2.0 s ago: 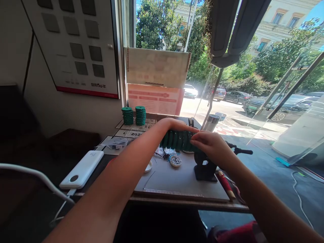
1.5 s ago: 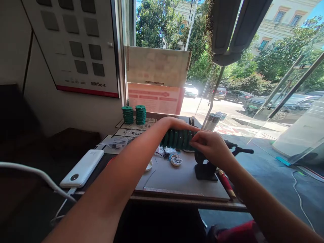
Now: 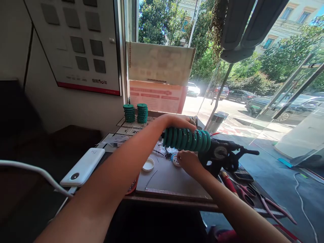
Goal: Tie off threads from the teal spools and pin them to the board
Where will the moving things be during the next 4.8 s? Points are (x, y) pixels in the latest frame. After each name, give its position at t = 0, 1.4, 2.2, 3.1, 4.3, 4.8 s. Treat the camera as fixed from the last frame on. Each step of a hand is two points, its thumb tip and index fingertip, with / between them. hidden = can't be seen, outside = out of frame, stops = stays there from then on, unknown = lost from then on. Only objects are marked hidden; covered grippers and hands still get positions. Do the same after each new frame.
left hand: (194, 132)/(196, 132) (207, 131)/(194, 130) stops
right hand: (179, 157)/(179, 160) (206, 135)/(203, 136) (201, 137)/(199, 138) (202, 141)/(202, 142) (187, 168)/(186, 172) (188, 163)/(185, 166)

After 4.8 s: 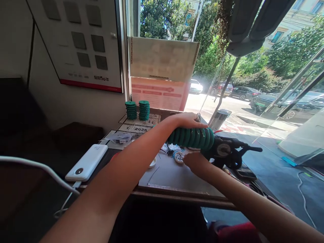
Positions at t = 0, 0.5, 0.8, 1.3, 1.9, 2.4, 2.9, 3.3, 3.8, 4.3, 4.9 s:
black winder crank handle: (254, 149) (254, 149) (254, 149) (254, 149) (254, 149) (254, 149) (254, 149) (254, 149) (254, 149) (254, 149) (262, 147)
left hand: (210, 128)/(197, 128) (210, 127)/(197, 130) (213, 124)/(204, 128) (208, 122)/(206, 124) (205, 118)/(205, 121) (205, 117)/(205, 121) (203, 126)/(197, 129) (203, 125)/(196, 130) (203, 124)/(196, 128) (203, 125)/(196, 129) (203, 125)/(194, 126)

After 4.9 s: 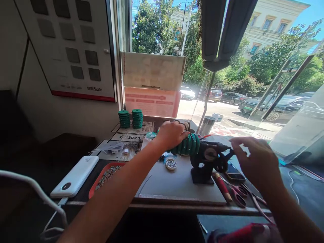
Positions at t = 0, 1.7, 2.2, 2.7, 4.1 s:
stack of teal spools: (183, 144) (177, 147) (176, 146) (173, 146) (166, 145)
black round knob: hidden (151, 143) (149, 142) hidden (174, 189)
black winder crank handle: (238, 151) hidden hidden (228, 155) (244, 158)
left hand: (188, 133)/(181, 134) (153, 135)/(149, 149) (151, 135)/(148, 149) unknown

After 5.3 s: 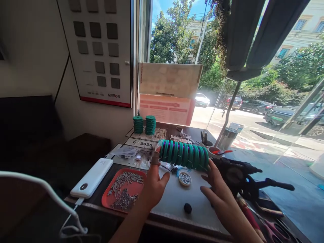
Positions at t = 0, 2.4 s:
stack of teal spools: (183, 155) (163, 123)
left hand: (165, 171)/(158, 150) outside
right hand: (201, 184)/(205, 158) outside

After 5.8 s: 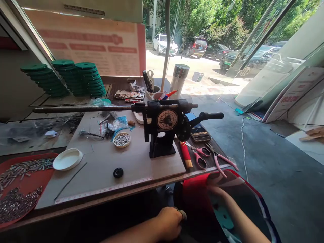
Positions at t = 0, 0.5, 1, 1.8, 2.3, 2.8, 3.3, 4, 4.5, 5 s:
stack of teal spools: hidden (217, 195) (181, 198) (10, 210) outside (43, 132) (56, 125) (98, 114) (98, 110) (98, 110)
smartphone: (198, 130) (198, 130) (198, 130) (198, 130) (198, 130) (198, 130) (198, 130) (202, 126) (205, 123) (219, 119)
left hand: (179, 227)/(179, 227) (179, 229)/(182, 228) outside/(180, 182) outside unknown

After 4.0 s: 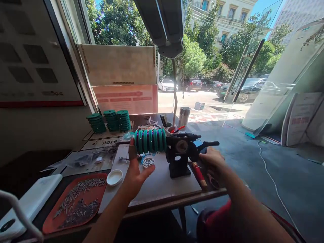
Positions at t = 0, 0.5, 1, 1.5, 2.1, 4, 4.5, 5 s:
smartphone: (213, 152) (215, 147) (224, 142) (222, 141) (225, 141) (209, 154) stops
left hand: (153, 163)/(141, 141) (138, 170)/(128, 151) (148, 187)/(150, 180) (146, 188)/(149, 182) (148, 190)/(150, 183) (173, 214)/(174, 203) (176, 211)/(179, 203) (173, 215)/(176, 206)

